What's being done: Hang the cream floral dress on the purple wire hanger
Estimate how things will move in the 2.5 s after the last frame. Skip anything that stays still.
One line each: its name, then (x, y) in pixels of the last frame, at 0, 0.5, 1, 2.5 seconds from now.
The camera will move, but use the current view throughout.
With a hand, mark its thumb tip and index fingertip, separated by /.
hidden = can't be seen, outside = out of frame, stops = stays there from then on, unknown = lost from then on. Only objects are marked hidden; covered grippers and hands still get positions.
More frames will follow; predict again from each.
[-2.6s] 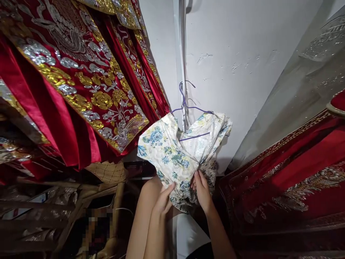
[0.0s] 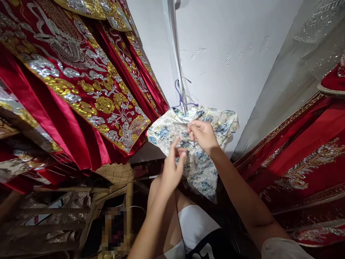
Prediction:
cream floral dress: (194, 147) (182, 141) (190, 151) (185, 160)
left hand: (184, 152)/(180, 139) (133, 120)/(137, 124) (158, 148)/(158, 149) unknown
right hand: (187, 125)/(188, 133) (190, 146)/(198, 149) (188, 163)/(194, 169) (207, 136)/(201, 133)

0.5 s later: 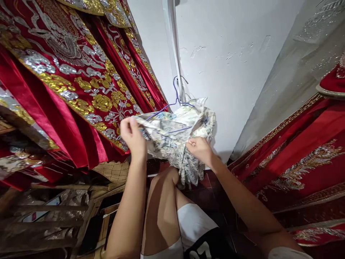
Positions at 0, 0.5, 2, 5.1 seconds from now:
cream floral dress: (181, 140) (188, 150) (183, 159) (153, 203)
purple wire hanger: (177, 114) (177, 114) (177, 114) (153, 162)
left hand: (132, 118)/(135, 122) (156, 147)/(156, 148) unknown
right hand: (188, 146)/(197, 149) (186, 162)/(192, 168) (206, 136)/(200, 132) (189, 159)/(180, 139)

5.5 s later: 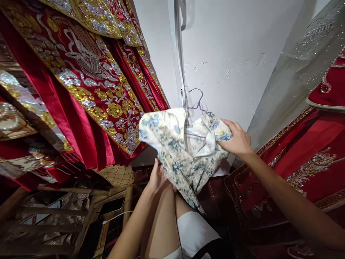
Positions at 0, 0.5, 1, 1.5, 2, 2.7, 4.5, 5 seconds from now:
cream floral dress: (185, 151) (188, 156) (183, 154) (186, 157) (191, 148) (192, 154) (181, 176) (215, 182)
purple wire hanger: (197, 117) (187, 121) stops
left hand: (163, 159)/(179, 161) (180, 182)/(180, 176) (192, 189)/(186, 182) (194, 190)/(191, 185) (190, 180)/(190, 179) (201, 188)/(201, 195) (204, 173)/(211, 174) (195, 169)/(190, 176)
right hand: (215, 139)/(218, 120) (204, 148)/(203, 131) (193, 171)/(195, 171) (205, 170)/(203, 173) (194, 179)/(193, 181) (199, 118)/(199, 120) (188, 159)/(191, 168) unknown

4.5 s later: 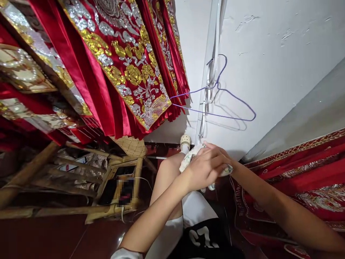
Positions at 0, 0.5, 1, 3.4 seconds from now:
cream floral dress: (195, 160) (232, 173) (205, 161) (211, 140)
left hand: (224, 162)/(231, 165) (211, 155)/(203, 161) (193, 131)/(183, 136) (171, 100)/(170, 98)

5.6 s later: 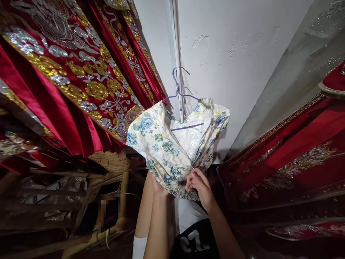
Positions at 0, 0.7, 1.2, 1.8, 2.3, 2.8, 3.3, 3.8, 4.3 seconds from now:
cream floral dress: (178, 147) (177, 140) (185, 139) (188, 141) (185, 142) (184, 137) (194, 146) (192, 174) (190, 161)
right hand: (192, 173)/(190, 178) (180, 171)/(181, 181) (185, 163)/(185, 175) (183, 110)/(181, 120) (185, 118)/(186, 127) (188, 165)/(190, 173) (195, 169)/(198, 180) (193, 146)/(183, 161) (186, 149)/(188, 150)

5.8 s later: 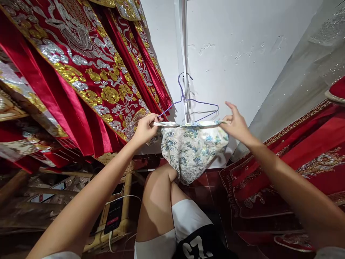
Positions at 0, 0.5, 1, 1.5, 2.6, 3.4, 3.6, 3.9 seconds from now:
cream floral dress: (192, 147) (196, 144) (194, 145) (178, 175) (180, 139) (182, 148) stops
purple wire hanger: (186, 112) (186, 112) (186, 112) (148, 135) (193, 103) (186, 115) stops
left hand: (161, 126)/(158, 128) (163, 116)/(162, 114) (161, 117)/(162, 115) (155, 124)/(149, 125) (160, 141)/(175, 141) (181, 171)/(175, 161) (183, 173)/(178, 162) (179, 172)/(171, 163)
right hand: (218, 126)/(220, 106) (224, 108)/(222, 111) (236, 115)/(228, 118) (197, 202)/(178, 180) (207, 128)/(212, 104) (195, 167)/(195, 174) (191, 162)/(193, 171) (191, 163)/(193, 174)

